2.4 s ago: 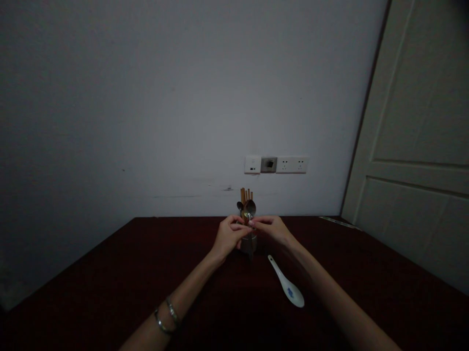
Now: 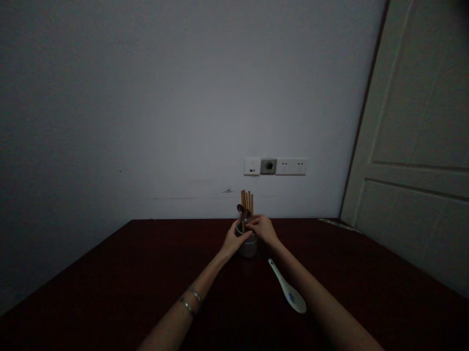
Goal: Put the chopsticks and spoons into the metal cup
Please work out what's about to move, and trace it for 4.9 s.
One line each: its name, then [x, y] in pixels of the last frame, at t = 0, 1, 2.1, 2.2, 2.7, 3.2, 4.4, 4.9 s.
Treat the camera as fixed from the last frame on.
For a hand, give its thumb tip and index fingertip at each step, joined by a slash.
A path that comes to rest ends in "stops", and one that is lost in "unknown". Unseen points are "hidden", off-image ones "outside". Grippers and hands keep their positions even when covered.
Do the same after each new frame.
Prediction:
white ceramic spoon: [288, 290] [288, 290] [290, 290] [287, 288] [277, 240] [272, 229] [251, 212] [249, 206]
left hand: [251, 232]/[244, 219] [247, 229]/[238, 218] [233, 216]/[227, 211] [232, 216]/[226, 212] [232, 209]/[232, 213] [265, 239]/[263, 252] [249, 197]/[248, 202] [247, 193]/[249, 193]
right hand: [248, 225]/[248, 226] [271, 247]/[268, 243] [271, 263]/[267, 261] [272, 260]/[268, 258] [284, 218]/[283, 215] [287, 212]/[287, 210] [251, 198]/[252, 199] [253, 194]/[254, 196]

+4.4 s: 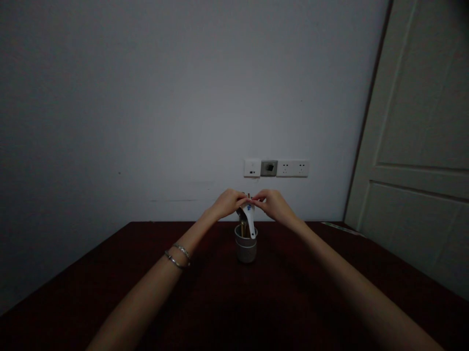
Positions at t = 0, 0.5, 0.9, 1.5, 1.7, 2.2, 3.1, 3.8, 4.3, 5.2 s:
white ceramic spoon: [250, 215] [248, 210] [250, 219] [249, 233] stops
left hand: [248, 200]/[247, 205] [246, 195]/[248, 196] [239, 224]/[230, 211] [246, 235]/[243, 225] [247, 235]/[245, 227] [246, 235]/[244, 226] [244, 234]/[242, 224] [241, 230]/[239, 222] [218, 232]/[219, 228] [224, 265]/[223, 252]
right hand: [250, 201]/[251, 202] [252, 196]/[253, 199] [254, 209]/[255, 212] [253, 226]/[254, 229] [253, 227]/[254, 231] [253, 228]/[254, 228] [260, 228]/[257, 228] [267, 233]/[263, 234] [272, 253]/[267, 250] [278, 265]/[274, 257]

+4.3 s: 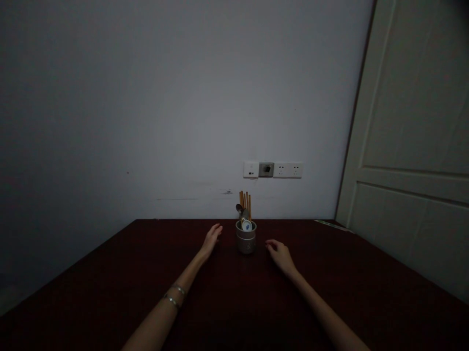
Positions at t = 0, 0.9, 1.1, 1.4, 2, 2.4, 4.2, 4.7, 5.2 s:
metal cup: [246, 240] [246, 240] [246, 240] [246, 240] [246, 240] [247, 241] [162, 237] [127, 257] [127, 262]
white ceramic spoon: [247, 226] [247, 226] [247, 226] [247, 226] [247, 226] [247, 226] [162, 224] [127, 241] [127, 245]
wide metal spoon: [245, 215] [245, 215] [245, 215] [245, 215] [245, 215] [245, 216] [160, 213] [126, 229] [126, 234]
long thin metal spoon: [240, 211] [240, 211] [240, 211] [240, 211] [240, 211] [240, 212] [154, 207] [119, 223] [119, 229]
bunch of wooden chopsticks: [245, 205] [245, 205] [245, 205] [245, 205] [245, 205] [246, 205] [161, 201] [128, 215] [128, 219]
left hand: [220, 226]/[221, 224] [226, 255]/[224, 245] [226, 256]/[225, 247] [225, 258]/[224, 248] [230, 240]/[221, 228] [251, 240]/[235, 221] [166, 229]/[161, 222] [133, 247]/[126, 239] [132, 252]/[126, 242]
right hand: [269, 245]/[264, 243] [274, 256]/[270, 249] stops

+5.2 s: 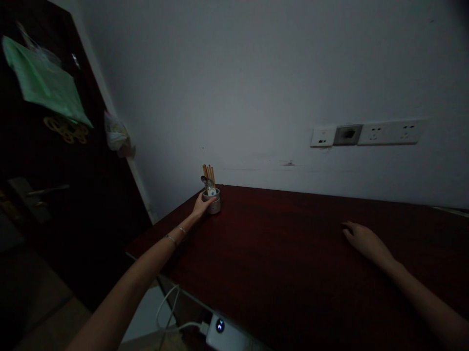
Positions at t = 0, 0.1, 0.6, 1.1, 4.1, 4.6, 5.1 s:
white ceramic spoon: [212, 192] [211, 192] [212, 193] [211, 192] [216, 177] [225, 172] [236, 199]
left hand: [215, 198]/[210, 192] [215, 198]/[210, 192] [215, 199]/[209, 193] [215, 200]/[209, 193] [211, 187]/[216, 186] [211, 187]/[216, 189] unknown
right hand: [344, 229]/[341, 224] [344, 229]/[342, 225] [344, 230]/[342, 224] [343, 230]/[341, 225] [220, 174]/[217, 174] [228, 167]/[227, 169] [237, 195]/[236, 196]

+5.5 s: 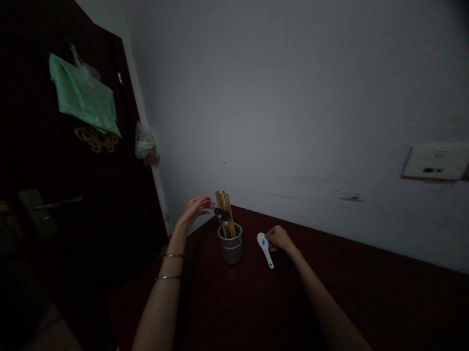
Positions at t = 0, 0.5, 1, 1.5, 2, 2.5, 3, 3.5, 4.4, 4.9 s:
long thin metal spoon: [219, 216] [220, 217] [220, 217] [221, 217] [221, 217] [220, 209] [213, 203] [225, 198] [276, 221] [276, 228]
left hand: [207, 199]/[210, 199] [213, 210]/[217, 208] unknown
right hand: [267, 238]/[266, 240] [267, 239]/[266, 239] [267, 240]/[267, 241] [268, 233]/[268, 236] [258, 227]/[259, 227] [258, 225]/[259, 226] [253, 216]/[252, 210] [232, 216]/[227, 215] [284, 228]/[280, 230] [282, 233]/[279, 232]

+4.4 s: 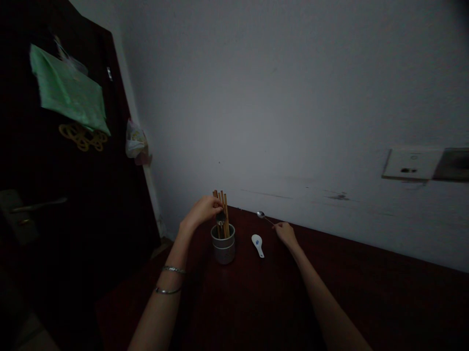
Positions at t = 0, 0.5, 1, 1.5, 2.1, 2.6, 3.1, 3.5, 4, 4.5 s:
wide metal spoon: [220, 221] [221, 221] [221, 222] [221, 222] [223, 205] [230, 198] [253, 209] [243, 229] [241, 233] [243, 229]
long thin metal spoon: [269, 220] [269, 227] [270, 228] [270, 228] [264, 230] stops
bunch of wooden chopsticks: [223, 213] [223, 213] [223, 213] [223, 213] [223, 213] [223, 213] [223, 213] [217, 214] [216, 215] [215, 217]
left hand: [222, 209]/[225, 211] [222, 213]/[225, 214] [218, 211]/[220, 214] [219, 211]/[220, 215] [218, 193]/[218, 194] [215, 181]/[215, 182] [209, 190]/[199, 183] [223, 208]/[225, 207] [226, 213]/[228, 214] [227, 213]/[228, 216]
right hand: [276, 226]/[273, 229] [274, 231]/[271, 231] [276, 234]/[275, 233] [277, 234]/[276, 233] [259, 211]/[256, 208] [236, 212]/[232, 211] [252, 216]/[252, 218] [243, 231]/[244, 227] [240, 236]/[241, 233] [239, 236]/[240, 234]

